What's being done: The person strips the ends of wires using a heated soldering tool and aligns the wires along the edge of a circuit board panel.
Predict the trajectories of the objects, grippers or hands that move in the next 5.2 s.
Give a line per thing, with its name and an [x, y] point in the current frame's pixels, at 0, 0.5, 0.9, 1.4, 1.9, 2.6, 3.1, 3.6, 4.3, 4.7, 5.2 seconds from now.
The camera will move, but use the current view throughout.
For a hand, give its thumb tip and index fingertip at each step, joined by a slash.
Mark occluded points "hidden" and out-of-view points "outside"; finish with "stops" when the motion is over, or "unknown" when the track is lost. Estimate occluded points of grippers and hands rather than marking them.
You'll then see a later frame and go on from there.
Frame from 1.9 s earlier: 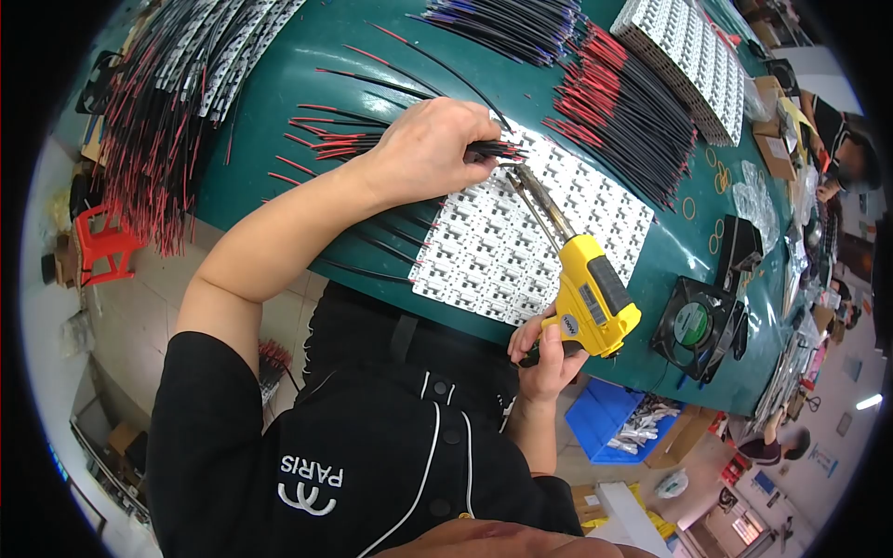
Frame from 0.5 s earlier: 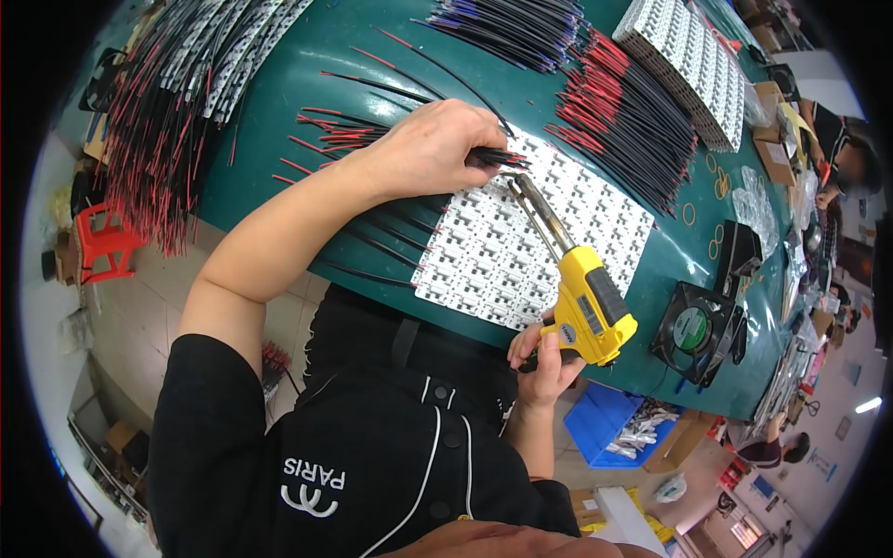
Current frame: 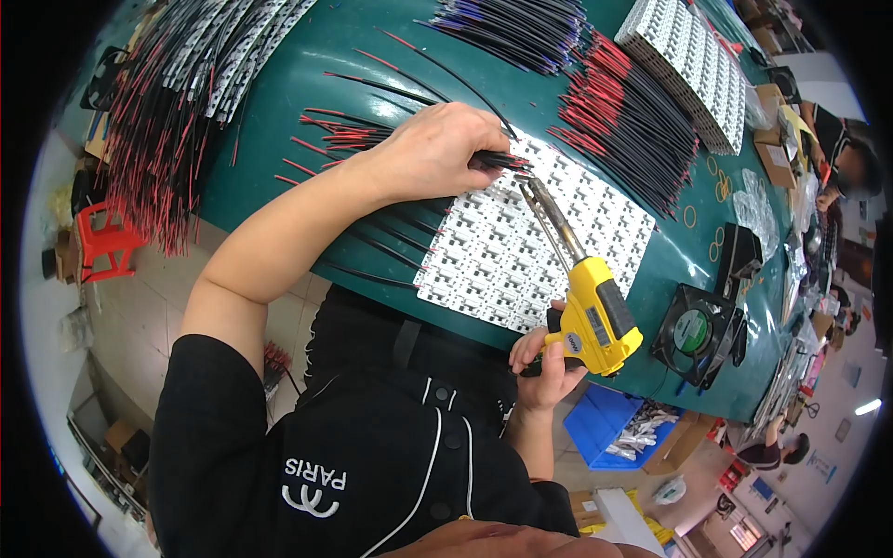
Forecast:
yellow soldering gun: [593, 308] [593, 305] [585, 300] [584, 300] [610, 319] [585, 300] [594, 305] [604, 304] [609, 314] [600, 324] [596, 324]
small bunch of black wires with red tips: [409, 148] [409, 148] [409, 149] [410, 148] [412, 148] [417, 154] [414, 156] [415, 149] [406, 164] stops
left hand: [489, 173]/[499, 155] [490, 173]/[494, 153] [491, 174]/[493, 152] [490, 174]/[496, 153] [492, 173]/[493, 152] [488, 180]/[491, 160] [486, 181]/[488, 158] [491, 171]/[486, 152] [486, 188]/[495, 174] [475, 187]/[483, 169] [480, 185]/[483, 170]
right hand: [555, 337]/[560, 303] [553, 337]/[552, 312] [548, 332]/[549, 312] [547, 333]/[548, 310] [571, 345]/[569, 311] [547, 331]/[554, 300] [554, 334]/[558, 298] [567, 336]/[566, 299] [575, 346]/[570, 304] [561, 356]/[561, 315] [554, 355]/[555, 317]

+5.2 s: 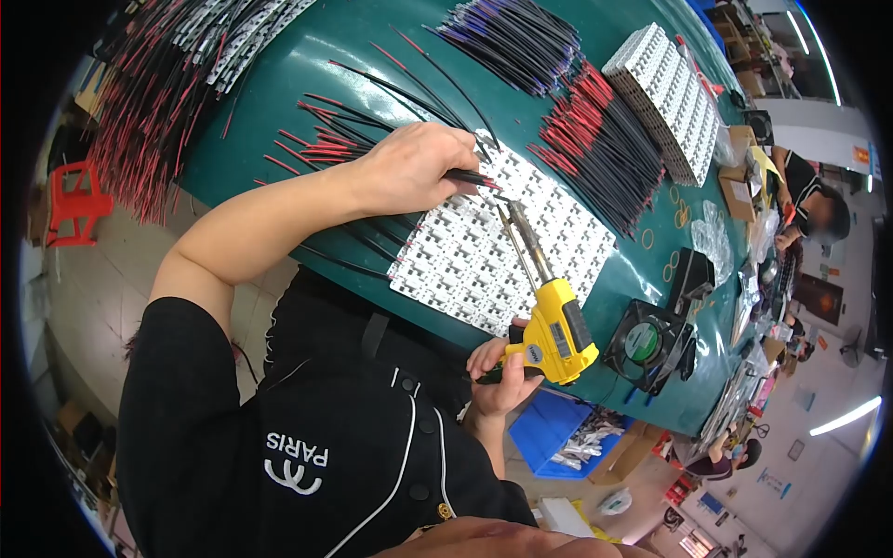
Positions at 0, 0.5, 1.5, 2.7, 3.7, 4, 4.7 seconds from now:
yellow soldering gun: [557, 326] [555, 328] [545, 319] [542, 325] [593, 337] stops
small bunch of black wires with red tips: [396, 160] [398, 163] [402, 163] [401, 163] [403, 146] [397, 101] [409, 143]
left hand: [464, 189]/[468, 176] [464, 194]/[472, 179] [461, 193]/[471, 178] [461, 196]/[470, 183] [474, 190]/[489, 181] [476, 105]/[475, 95] [487, 165]/[484, 144]
right hand: [518, 352]/[519, 318] [518, 352]/[516, 320] [508, 345]/[509, 321] [501, 350]/[502, 330] [553, 351]/[563, 319] stops

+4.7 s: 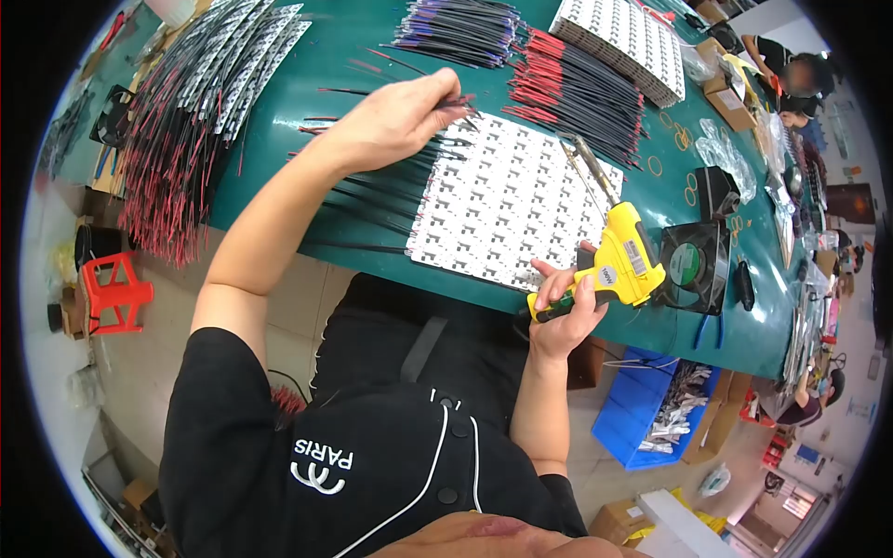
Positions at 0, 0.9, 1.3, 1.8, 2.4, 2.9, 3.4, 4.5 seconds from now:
yellow soldering gun: [622, 252] [569, 277] [556, 272] [555, 271] [579, 278] [560, 278] stops
small bunch of black wires with red tips: [386, 119] [388, 154] [390, 153] [396, 146] stops
left hand: [456, 116]/[449, 101] [453, 167]/[453, 150] [455, 166]/[453, 150] [450, 168]/[450, 154] [456, 167]/[457, 148] [456, 169]/[460, 150] stops
right hand: [590, 277]/[589, 243] [532, 311]/[532, 285] [522, 308]/[521, 293] [521, 305]/[519, 289] [543, 310]/[548, 279] [526, 313]/[524, 298] stops

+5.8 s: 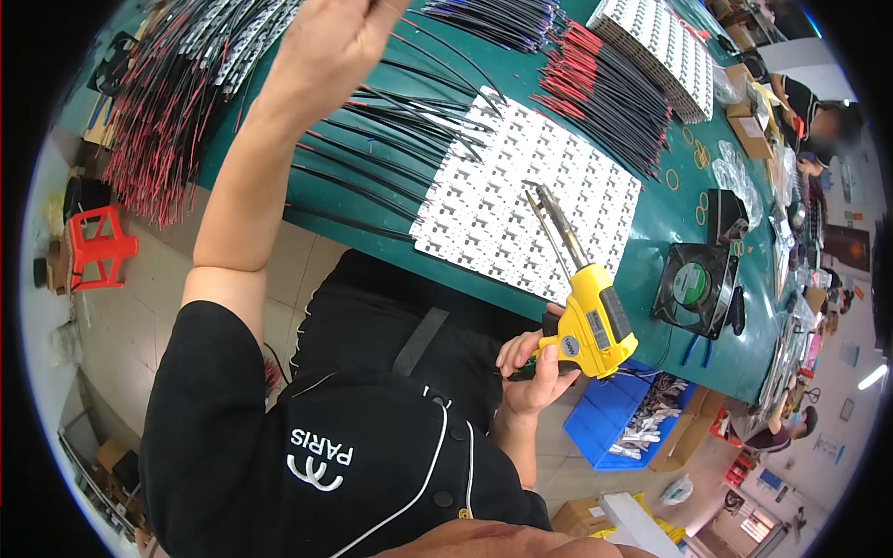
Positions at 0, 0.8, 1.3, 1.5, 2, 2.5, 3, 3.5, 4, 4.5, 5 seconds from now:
yellow soldering gun: [592, 317] [573, 312] [571, 311] [570, 309] [560, 300] [569, 306] [564, 309] [558, 306] [580, 320] [584, 330] [580, 336]
small bunch of black wires with red tips: [328, 35] [401, 156] [405, 151] [412, 151] [412, 153] [414, 152] [415, 147] [414, 151] [408, 150] [377, 146] [394, 174]
left hand: outside [467, 174]/[476, 158] [470, 169]/[477, 153] [469, 175]/[478, 158] [465, 175]/[474, 156] [464, 178]/[474, 158] [468, 177]/[478, 156] [465, 177]/[474, 164] [469, 173]/[478, 156] [451, 134]/[454, 116] [462, 187]/[465, 167]
right hand: [550, 341]/[554, 305] [532, 340]/[537, 304] [532, 340]/[539, 305] [531, 339]/[537, 304] [520, 331]/[519, 316] [528, 335]/[539, 300] [521, 341]/[522, 320] [518, 338]/[521, 314] [539, 346]/[545, 311] [542, 359]/[545, 319] [539, 364]/[540, 325]

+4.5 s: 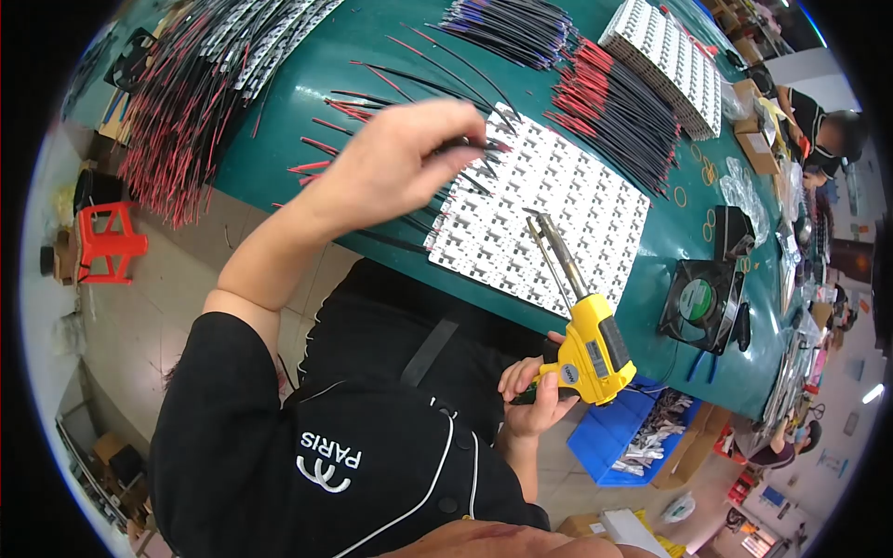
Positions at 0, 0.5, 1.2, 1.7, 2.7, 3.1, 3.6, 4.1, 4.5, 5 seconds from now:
yellow soldering gun: [592, 343] [588, 349] [579, 340] [571, 334] [570, 341] [566, 337] [581, 348] [584, 359] [571, 359] [562, 353]
small bunch of black wires with red tips: [398, 158] [411, 186] [411, 187] [416, 180] [417, 178] [418, 180] [418, 180] [375, 151] [405, 214] [410, 212]
left hand: [469, 149]/[472, 132] [477, 201]/[480, 182] [472, 206]/[474, 189] [471, 204]/[467, 184] [474, 206]/[475, 187] [473, 206]/[475, 188] [475, 207]/[475, 192] [445, 132]/[453, 122] [469, 228]/[469, 212] [472, 228]/[476, 212]
right hand: [551, 370]/[554, 332] [547, 375]/[549, 337] [536, 368]/[539, 333] [529, 364]/[528, 344] [530, 372]/[529, 348] [525, 367]/[524, 347] [536, 375]/[542, 337] [541, 385]/[546, 347] [530, 387]/[534, 349] [520, 384]/[521, 362]

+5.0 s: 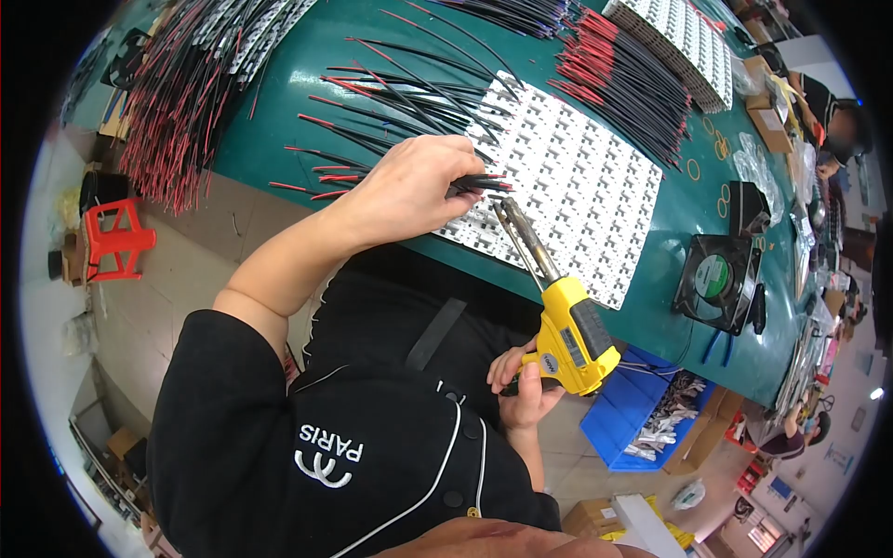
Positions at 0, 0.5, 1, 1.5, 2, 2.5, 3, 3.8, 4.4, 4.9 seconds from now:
yellow soldering gun: [572, 329] [566, 325] [582, 336] [566, 331] [566, 330] [565, 329] [569, 333] [595, 342] [574, 350] [570, 345]
small bunch of black wires with red tips: [407, 181] [411, 179] [407, 175] [412, 175] [411, 172] [411, 175] [409, 175] [359, 141] [393, 208] [396, 204]
left hand: [474, 196]/[477, 179] [471, 194]/[478, 176] [473, 194]/[478, 176] [473, 195]/[478, 180] [472, 197]/[480, 179] [472, 196]/[478, 177] [471, 197]/[477, 178] [427, 118]/[428, 106] [456, 217]/[452, 200] [457, 214]/[455, 198]

